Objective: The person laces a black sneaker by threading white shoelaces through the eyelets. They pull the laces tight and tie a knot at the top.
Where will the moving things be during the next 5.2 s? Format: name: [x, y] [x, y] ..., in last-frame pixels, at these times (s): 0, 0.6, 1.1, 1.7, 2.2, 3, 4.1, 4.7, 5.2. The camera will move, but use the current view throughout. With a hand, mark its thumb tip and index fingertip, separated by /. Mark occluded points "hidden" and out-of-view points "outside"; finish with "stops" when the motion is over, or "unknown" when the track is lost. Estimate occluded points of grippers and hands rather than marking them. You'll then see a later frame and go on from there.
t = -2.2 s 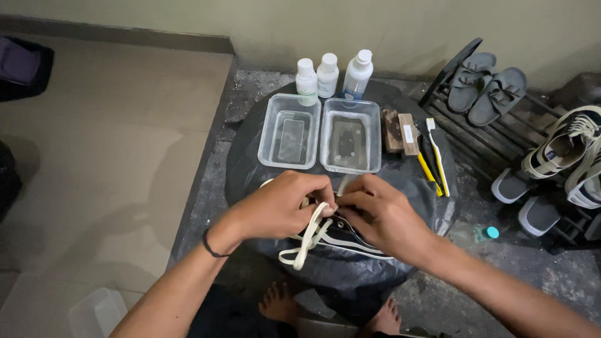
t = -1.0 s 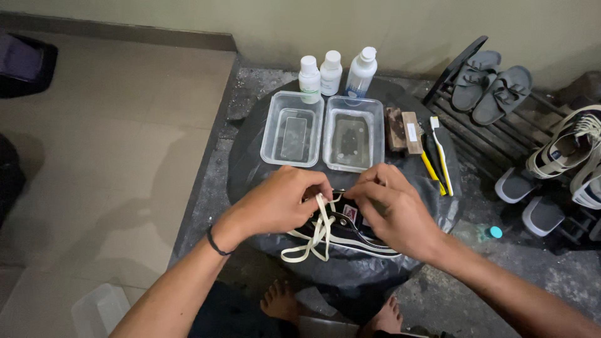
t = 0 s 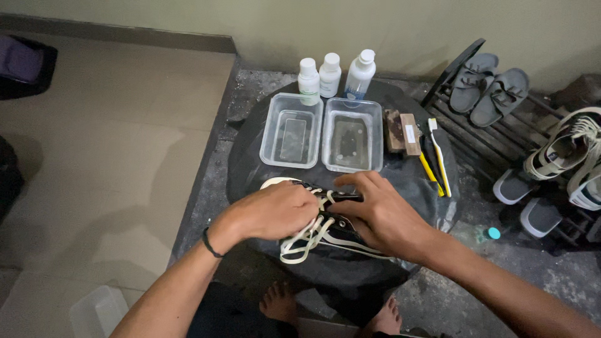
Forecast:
white shoelace: [310, 235] [317, 239] [315, 237] [315, 237] [317, 238] [316, 240] [322, 241] [325, 235] [330, 230]
left hand: [316, 205]/[305, 228] [327, 210]/[320, 216] [320, 213]/[323, 215] [323, 216]/[322, 216] [327, 218]/[327, 219] [323, 215]/[327, 218] [336, 218]/[341, 220] [335, 197]/[361, 187] [343, 209]/[347, 200]
right hand: [346, 213]/[330, 210] [347, 210]/[337, 211] [348, 211]/[338, 210] [351, 209]/[339, 210] [353, 202]/[342, 200] [356, 210]/[344, 210] [359, 209]/[362, 209] [353, 214]/[343, 213] [368, 201]/[370, 197]

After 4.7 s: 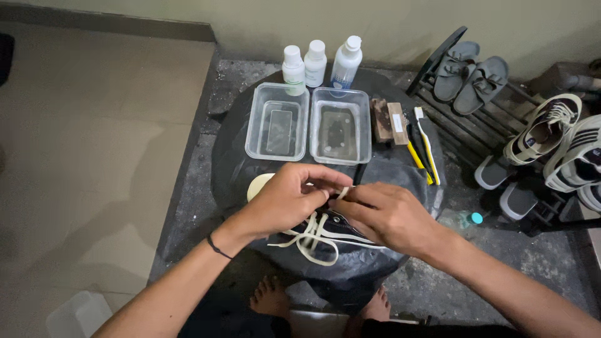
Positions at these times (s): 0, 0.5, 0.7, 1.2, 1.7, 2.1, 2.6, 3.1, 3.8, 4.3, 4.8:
black sneaker with white sole: [333, 222] [336, 220] [336, 220] [333, 222] [335, 221] [330, 224] [322, 217] [324, 217] stops
white shoelace: [317, 231] [322, 225] [324, 223] [319, 228] [324, 222] [313, 224] [309, 222] stops
left hand: [326, 192]/[352, 180] [334, 203]/[338, 193] [331, 205]/[337, 200] [337, 187]/[342, 181] [331, 206]/[334, 206] [327, 194]/[330, 190] [304, 184]/[307, 185] [318, 195]/[320, 188] [319, 178]/[315, 184] [314, 196]/[307, 204] [314, 195]/[304, 205]
right hand: [345, 208]/[334, 207] [358, 193]/[361, 190] [365, 184]/[365, 179] [344, 208]/[340, 212] [359, 189]/[362, 185] [346, 213]/[334, 211] [343, 208]/[344, 205] [351, 199]/[345, 191] [343, 186]/[343, 184] [358, 180]/[341, 176] [342, 186]/[324, 180]

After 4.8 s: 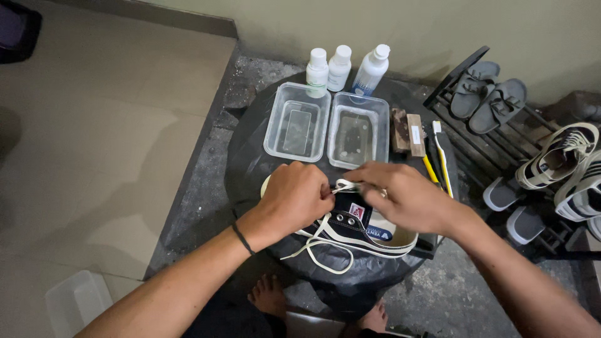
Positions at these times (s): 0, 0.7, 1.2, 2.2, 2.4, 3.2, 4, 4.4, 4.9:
left hand: [330, 196]/[319, 205] [329, 200]/[313, 204] [324, 202]/[320, 203] [327, 197]/[326, 199] [331, 194]/[326, 193] [334, 198]/[334, 201] [326, 192]/[330, 193] [338, 205]/[337, 209] [330, 197]/[335, 193]
right hand: [362, 190]/[343, 182] [347, 198]/[343, 186] [334, 200]/[339, 200] [336, 210]/[335, 199] [343, 203]/[342, 195] [345, 199]/[344, 197] [346, 200]/[341, 190] [345, 204]/[341, 201] [352, 188]/[349, 184]

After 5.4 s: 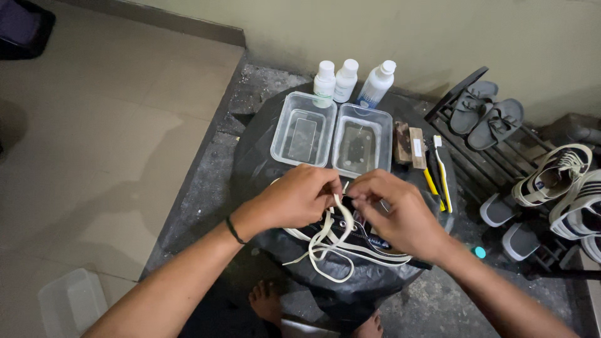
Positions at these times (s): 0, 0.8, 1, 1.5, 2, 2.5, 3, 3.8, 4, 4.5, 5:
white shoelace: [331, 231] [320, 231] [325, 228] [326, 244] [323, 247] [320, 247] [320, 249] [320, 245] stops
left hand: [335, 198]/[334, 200] [323, 201]/[329, 202] [327, 207]/[327, 208] [316, 219]/[326, 214] [326, 224]/[326, 215] [322, 223]/[324, 223] [318, 216]/[323, 219] [330, 215]/[331, 217] [330, 212]/[334, 219] [332, 195]/[335, 199] [334, 192]/[335, 198]
right hand: [352, 207]/[352, 199] [349, 206]/[347, 204] [369, 189]/[365, 188] [380, 255]/[376, 254] [351, 223]/[352, 224] [345, 219]/[339, 216] [335, 220]/[324, 210] [342, 207]/[343, 198] [350, 203]/[347, 196] [346, 210]/[342, 209] [344, 210]/[343, 214]

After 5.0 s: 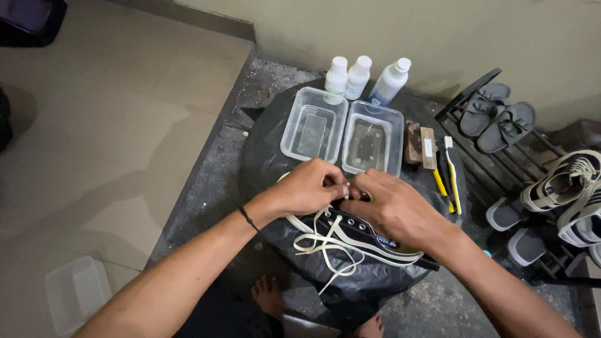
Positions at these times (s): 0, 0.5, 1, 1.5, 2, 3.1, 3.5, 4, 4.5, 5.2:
black sneaker with white sole: [351, 225] [351, 225] [349, 225] [350, 225] [350, 225] [360, 226] stops
white shoelace: [331, 238] [330, 236] [329, 236] [328, 236] [328, 236] [340, 231] [345, 229] [341, 223] stops
left hand: [345, 189]/[345, 195] [343, 204]/[344, 206] [342, 196]/[339, 199] [343, 200]/[342, 203] [342, 202]/[341, 207] [343, 210]/[342, 207] [350, 213]/[345, 211] [353, 200]/[350, 203] [352, 207]/[355, 207] [351, 196]/[353, 201]
right hand: [354, 207]/[353, 212] [361, 198]/[356, 192] [358, 211]/[348, 213] [355, 204]/[356, 200] [367, 199]/[350, 196] [356, 209]/[352, 211] [364, 205]/[365, 205] [365, 205]/[352, 210] [365, 202]/[366, 197] [371, 209]/[357, 211]

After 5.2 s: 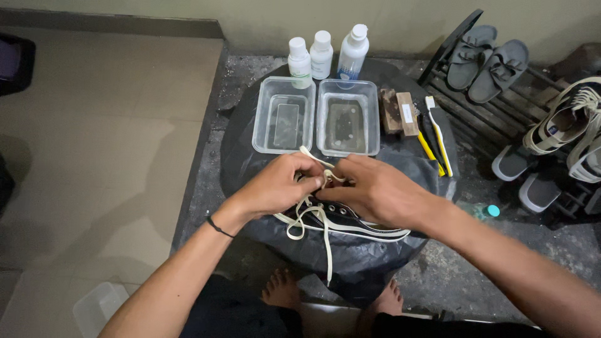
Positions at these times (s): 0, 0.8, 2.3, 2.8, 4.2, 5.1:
left hand: [322, 182]/[326, 187] [313, 183]/[317, 179] [309, 179]/[319, 184] [312, 187]/[311, 183] [328, 187]/[318, 183] [327, 178]/[321, 174]
right hand: [338, 193]/[325, 197] [329, 186]/[333, 182] [372, 193]/[365, 197] [369, 220]/[370, 211] [355, 188]/[351, 189] [331, 185]/[331, 182]

